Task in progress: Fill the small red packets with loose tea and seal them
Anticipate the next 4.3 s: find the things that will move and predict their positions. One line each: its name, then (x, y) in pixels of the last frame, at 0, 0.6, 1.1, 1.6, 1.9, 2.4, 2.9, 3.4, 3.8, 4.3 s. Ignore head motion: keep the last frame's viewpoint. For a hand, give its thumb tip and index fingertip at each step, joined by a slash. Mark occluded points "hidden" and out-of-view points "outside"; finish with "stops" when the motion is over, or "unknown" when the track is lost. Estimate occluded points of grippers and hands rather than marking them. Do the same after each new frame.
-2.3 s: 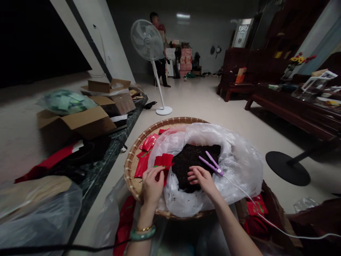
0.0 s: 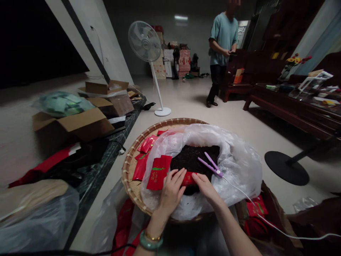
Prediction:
small red tea packet: (187, 178) (184, 182) (174, 178) (175, 177) (176, 177) (180, 176) (179, 177) (185, 176) (184, 175) (178, 175)
left hand: (182, 184)/(185, 170) (182, 186)/(185, 174) (176, 180)/(172, 170) (177, 180)/(173, 170) (178, 179)/(174, 170) (182, 179)/(179, 169) (183, 179)/(180, 168) (184, 180)/(184, 177) (188, 181)/(185, 178) (183, 178)/(181, 174)
right hand: (192, 173)/(185, 179) (188, 177)/(183, 183) (186, 187)/(179, 176) (196, 191)/(188, 189) (196, 192)/(190, 188) (190, 170)/(186, 166) (186, 175)/(184, 170) (191, 173)/(191, 174) (196, 164)/(195, 164) (209, 167)/(207, 159)

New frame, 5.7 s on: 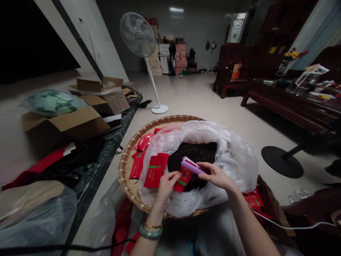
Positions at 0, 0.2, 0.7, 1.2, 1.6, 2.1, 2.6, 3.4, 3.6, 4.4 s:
small red tea packet: (183, 179) (186, 181) (184, 178) (182, 179) (180, 177) (186, 181) (142, 191) hidden hidden hidden
small red tea packet: (154, 171) (154, 171) (154, 171) (154, 171) (154, 171) (154, 171) (154, 171) (156, 171) (156, 172) (165, 168)
purple clamp heat sealer: (194, 167) (193, 167) (199, 160) (194, 167) (205, 161) (206, 164) stops
left hand: (182, 173)/(183, 172) (186, 176)/(186, 173) (184, 171)/(182, 170) (182, 171)/(181, 170) (179, 170)/(178, 170) (185, 174)/(185, 174) (179, 180)/(179, 176) (153, 171)/(150, 166) (153, 172)/(149, 168) (166, 170)/(165, 172)
right hand: (199, 175)/(195, 164) (197, 173)/(193, 165) (200, 167)/(198, 159) (197, 174)/(194, 165) (205, 163)/(205, 157) (193, 168)/(192, 174) (178, 171)/(172, 165) (189, 177)/(186, 175) (189, 177)/(186, 176) (187, 175)/(185, 168)

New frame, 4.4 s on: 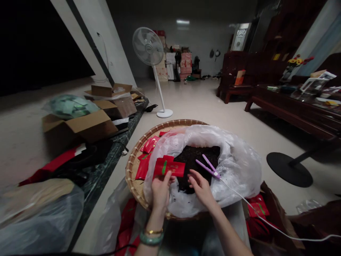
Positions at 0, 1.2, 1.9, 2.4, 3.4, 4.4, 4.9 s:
small red tea packet: (169, 169) (188, 171) (185, 174) (186, 174) (180, 175) (188, 175) (188, 174)
left hand: (170, 172)/(169, 173) (179, 173)/(179, 175) (181, 175)/(175, 165) (183, 180)/(187, 168) (183, 178)/(179, 162) (183, 172)/(189, 171) (182, 171)/(187, 170)
right hand: (190, 178)/(188, 171) (194, 174)/(193, 173) (194, 175)/(186, 174) (196, 171)/(185, 173) (194, 188)/(187, 185) (190, 168)/(187, 164) (189, 167)/(184, 166)

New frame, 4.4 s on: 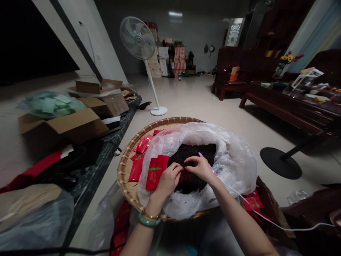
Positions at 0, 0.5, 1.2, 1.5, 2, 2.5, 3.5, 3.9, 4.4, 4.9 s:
left hand: (180, 171)/(185, 170) (179, 170)/(183, 169) (183, 174)/(184, 170) (186, 173)/(187, 175) (184, 173)/(185, 172) (182, 176)/(179, 167) (179, 176)/(182, 163) (181, 172)/(182, 170) (183, 175)/(181, 177) (181, 173)/(179, 174)
right hand: (187, 167)/(183, 163) (186, 166)/(180, 165) (192, 163)/(190, 166) (187, 172)/(192, 178) (194, 161)/(190, 159) unknown

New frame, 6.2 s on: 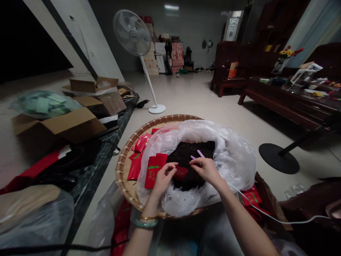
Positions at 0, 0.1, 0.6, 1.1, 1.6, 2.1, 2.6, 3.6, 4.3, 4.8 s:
small red tea packet: (181, 173) (181, 173) (184, 172) (186, 177) (182, 175) stops
purple clamp heat sealer: (202, 157) (202, 157) (202, 157) (202, 157) (202, 157) (202, 157) (202, 157) (202, 157) (202, 160) (195, 161)
left hand: (176, 168)/(176, 169) (177, 167)/(176, 168) (185, 174)/(185, 171) (187, 175)/(187, 173) (184, 172)/(184, 171) (184, 172)/(181, 163) (183, 174)/(180, 163) (180, 168)/(180, 168) (181, 168)/(180, 166) (186, 170)/(183, 168)
right hand: (190, 165)/(187, 163) (188, 168)/(187, 161) (188, 164)/(189, 167) (184, 167)/(188, 171) (188, 167)/(187, 162) (187, 173)/(186, 169) (184, 184)/(184, 179) (183, 167)/(184, 169) (199, 164)/(198, 153) (199, 169)/(195, 158)

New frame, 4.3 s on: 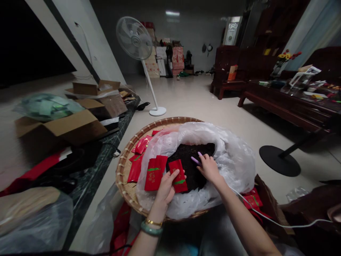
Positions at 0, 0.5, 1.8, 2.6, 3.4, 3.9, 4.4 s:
small red tea packet: (178, 176) (180, 177) (183, 181) (182, 178) (182, 184) hidden hidden
purple clamp heat sealer: (202, 161) (195, 163) (192, 166) (201, 162) (202, 166) stops
left hand: (181, 170)/(180, 168) (186, 172)/(183, 170) (183, 171)/(184, 178) (181, 171)/(183, 174) (180, 168)/(183, 168) unknown
right hand: (199, 166)/(198, 155) (199, 171)/(195, 160) (195, 172)/(192, 165) (201, 163)/(200, 158) (188, 170)/(191, 176) (155, 182)/(157, 186) (166, 180)/(163, 175)

